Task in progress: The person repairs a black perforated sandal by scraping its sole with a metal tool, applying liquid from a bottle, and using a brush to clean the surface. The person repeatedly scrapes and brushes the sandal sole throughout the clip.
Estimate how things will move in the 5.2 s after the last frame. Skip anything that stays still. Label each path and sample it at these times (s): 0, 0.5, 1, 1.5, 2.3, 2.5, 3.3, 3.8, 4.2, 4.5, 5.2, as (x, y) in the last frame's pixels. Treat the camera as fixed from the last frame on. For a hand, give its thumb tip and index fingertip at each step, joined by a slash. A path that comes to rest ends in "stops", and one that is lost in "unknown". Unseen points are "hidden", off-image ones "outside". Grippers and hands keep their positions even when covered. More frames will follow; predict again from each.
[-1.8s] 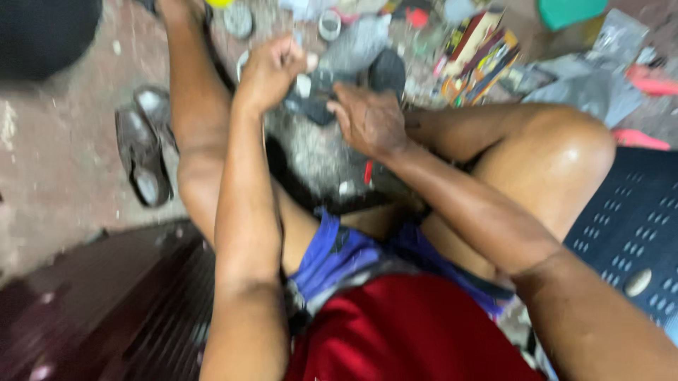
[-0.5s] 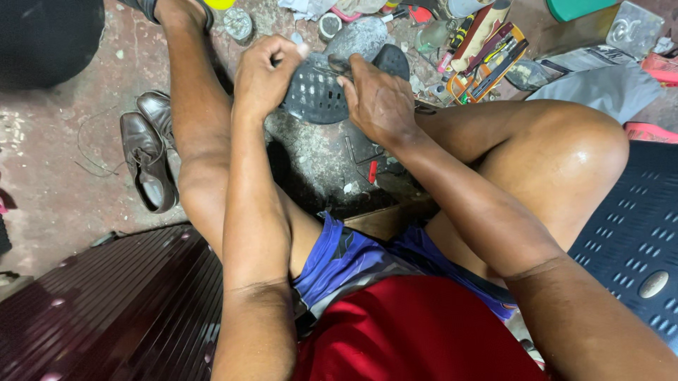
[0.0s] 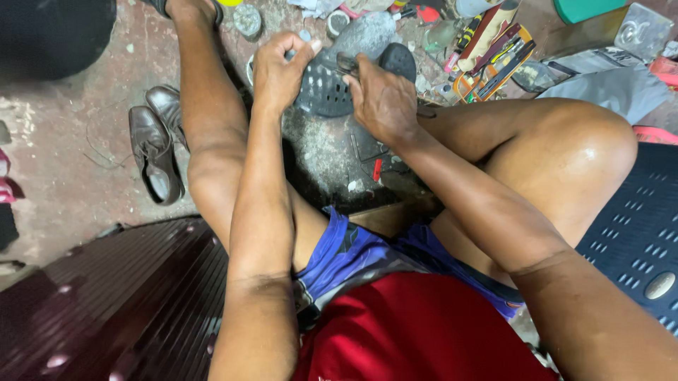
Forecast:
black perforated sandal: (325, 87) (328, 78) (332, 68) (337, 52) (330, 49) (333, 52) (324, 51) (315, 57) (321, 56) (323, 55) (325, 62)
metal scissors: (350, 67) (348, 85) (348, 75) (351, 63) (343, 68) (348, 73) (346, 78) (354, 62) (357, 69) (359, 64) (353, 79)
left hand: (316, 41)/(303, 52) (308, 32)/(297, 45) (303, 31)/(292, 40) (306, 31)/(295, 49) (300, 31)/(291, 48) (300, 31)/(292, 47) (297, 30)/(283, 40) (297, 28)/(281, 29) (321, 20)/(307, 19) (319, 21)/(301, 23) (319, 24)/(300, 30)
right hand: (348, 80)/(356, 64) (345, 88)/(353, 68) (354, 82)/(360, 61) (354, 84)/(357, 66) (350, 89)/(354, 63) (353, 87)/(356, 60) (350, 86)/(355, 67) (358, 76)/(364, 55) (358, 82)/(370, 64) (362, 77)/(367, 62) (361, 86)/(362, 65)

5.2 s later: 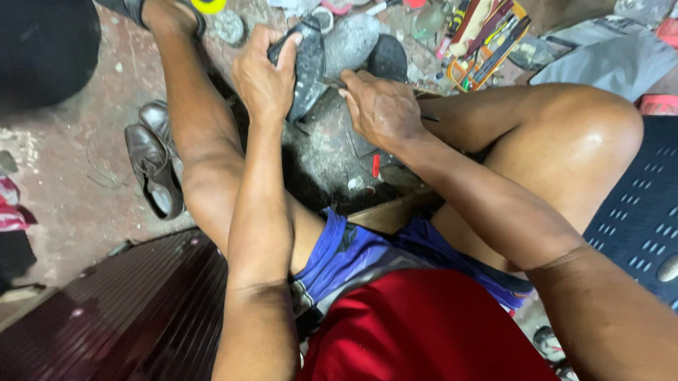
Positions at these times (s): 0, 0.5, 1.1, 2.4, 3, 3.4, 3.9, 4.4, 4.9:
metal scissors: (337, 84) (351, 60) (342, 76) hidden (339, 75) (342, 71) (342, 66) (338, 68) (344, 60)
left hand: (296, 32)/(276, 41) (305, 37)/(293, 36) (305, 37)/(293, 35) (307, 38)/(294, 38) (306, 31)/(295, 31) (305, 36)/(295, 37) (304, 34)/(295, 33) (303, 35)/(292, 36) (301, 39)/(292, 39)
right hand: (345, 90)/(345, 69) (354, 73)/(358, 65) (350, 82)/(350, 66) (348, 78)/(347, 60) (354, 81)/(350, 62) (351, 83)/(352, 71) (349, 78)/(349, 54) (353, 82)/(349, 62) (352, 74)/(350, 61)

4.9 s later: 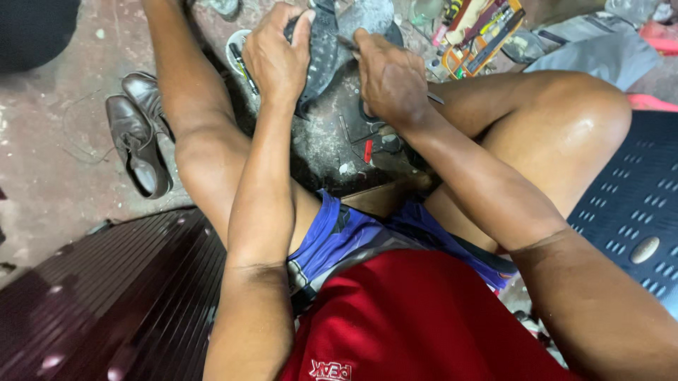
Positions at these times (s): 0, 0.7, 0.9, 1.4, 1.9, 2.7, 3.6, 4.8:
black perforated sandal: (319, 55) (319, 58) (319, 52) (316, 54) (317, 51) (305, 65) stops
metal scissors: (349, 45) (344, 50) (346, 48) (336, 44) (345, 37) (344, 51) (344, 48) (334, 66)
left hand: (304, 22)/(295, 22) (305, 12)/(295, 11) (305, 12)/(294, 10) (302, 11)/(293, 11) (300, 13)/(289, 16) (314, 19)/(300, 14) (316, 26)/(302, 24) (319, 28)/(302, 21)
right hand: (356, 60)/(355, 46) (351, 56)/(355, 29) (349, 60)/(352, 34) (348, 53)/(348, 28) (347, 54)/(352, 28) (352, 62)/(352, 39) (350, 63)/(350, 44) (346, 71)/(339, 52)

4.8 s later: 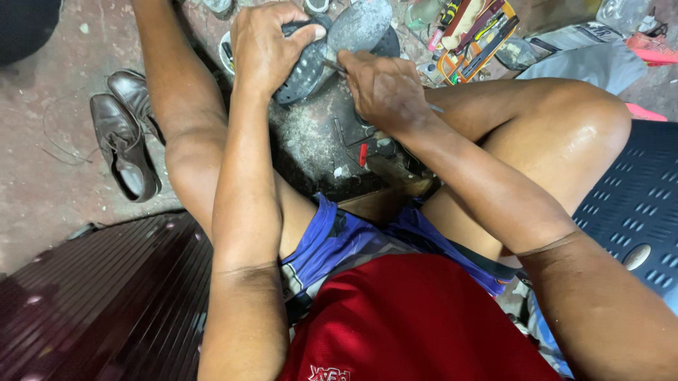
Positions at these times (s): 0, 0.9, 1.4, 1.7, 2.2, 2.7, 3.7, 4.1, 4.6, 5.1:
black perforated sandal: (305, 66) (301, 66) (305, 52) (311, 53) (337, 51) (323, 50) (319, 60) stops
metal scissors: (335, 67) (344, 57) (373, 57) (380, 49) (400, 20) (346, 39) (335, 54) (336, 55) (334, 58) (344, 49)
left hand: (321, 27)/(304, 18) (317, 21)/(299, 13) (288, 2)/(287, 25) (283, 28)/(298, 38) (306, 24)/(305, 22) (299, 18)/(290, 29) (306, 25)/(306, 36) stops
right hand: (347, 73)/(341, 53) (344, 63)/(346, 49) (347, 56)/(349, 59) (342, 60)/(348, 54) (369, 33)/(385, 27) (339, 47)/(353, 36) (333, 61)/(338, 45) (333, 64)/(339, 45) (332, 65)/(337, 47) (331, 61)/(340, 42)

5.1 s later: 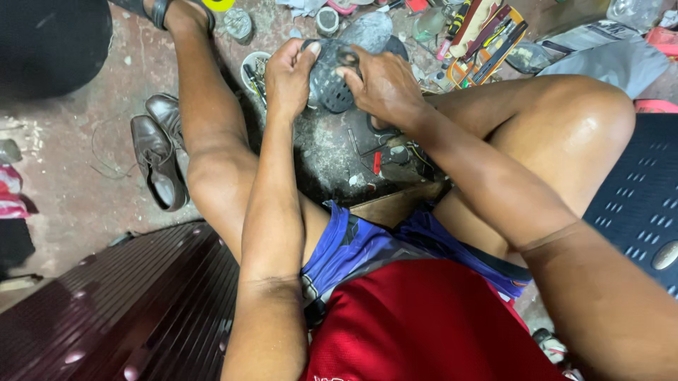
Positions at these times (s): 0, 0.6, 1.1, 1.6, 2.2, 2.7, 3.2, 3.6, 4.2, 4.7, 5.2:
black perforated sandal: (333, 76) (335, 74) (333, 77) (335, 73) (318, 72) (322, 76) (318, 78) (319, 77) (317, 75) (325, 77) (330, 78)
metal scissors: (352, 62) (359, 60) (349, 75) (348, 71) (331, 75) (329, 81) (330, 66) (335, 56) (335, 51) (349, 54) (343, 59)
left hand: (318, 46)/(320, 53) (318, 46)/(319, 54) (314, 43)/(314, 52) (315, 41)/(312, 51) (306, 38)/(312, 47) (310, 41)/(310, 56) (311, 41)/(311, 57) (313, 42)/(307, 63) (313, 40)/(312, 58) stops
right hand: (341, 73)/(348, 56) (351, 68)/(350, 57) (347, 77)/(351, 65) (349, 75)/(356, 58) (327, 83)/(339, 68) (322, 86)/(326, 72) (325, 77)/(332, 60) (328, 74)/(333, 48) (328, 75)/(337, 52) (345, 65)/(356, 43) (339, 68)/(347, 48)

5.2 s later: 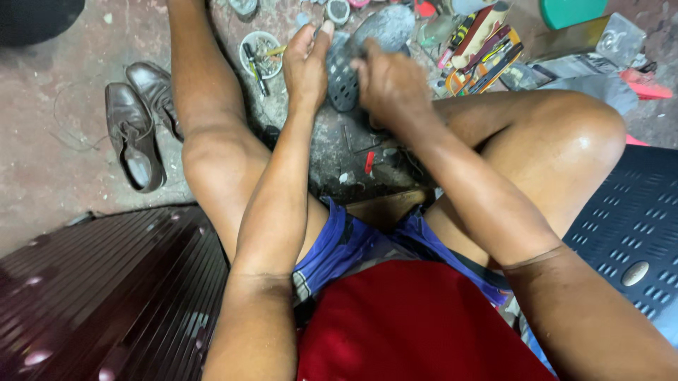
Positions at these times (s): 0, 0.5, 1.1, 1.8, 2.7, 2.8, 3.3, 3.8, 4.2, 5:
black perforated sandal: (343, 71) (347, 64) (350, 64) (344, 69) (348, 62) (343, 66) (334, 84) (262, 94) (260, 147) (447, 293)
metal scissors: (361, 53) (354, 63) (350, 66) (351, 66) (349, 85) (359, 79) outside outside (429, 50) (475, 172)
left hand: (329, 26)/(323, 49) (324, 25)/(323, 48) (321, 27)/(322, 48) (315, 27)/(327, 24) (320, 22)/(331, 16) (315, 15)/(326, 13) (292, 37)/(309, 54) (223, 64)/(246, 67) (166, 126)/(211, 125) (299, 218)/(415, 281)
right hand: (356, 61)/(367, 42) (353, 69)/(362, 45) (350, 77)/(355, 57) (345, 78)/(355, 57) (345, 88)/(350, 77) (349, 78)/(356, 69) outside/(467, 2) outside (373, 71)/(372, 46) (452, 214)/(426, 176)

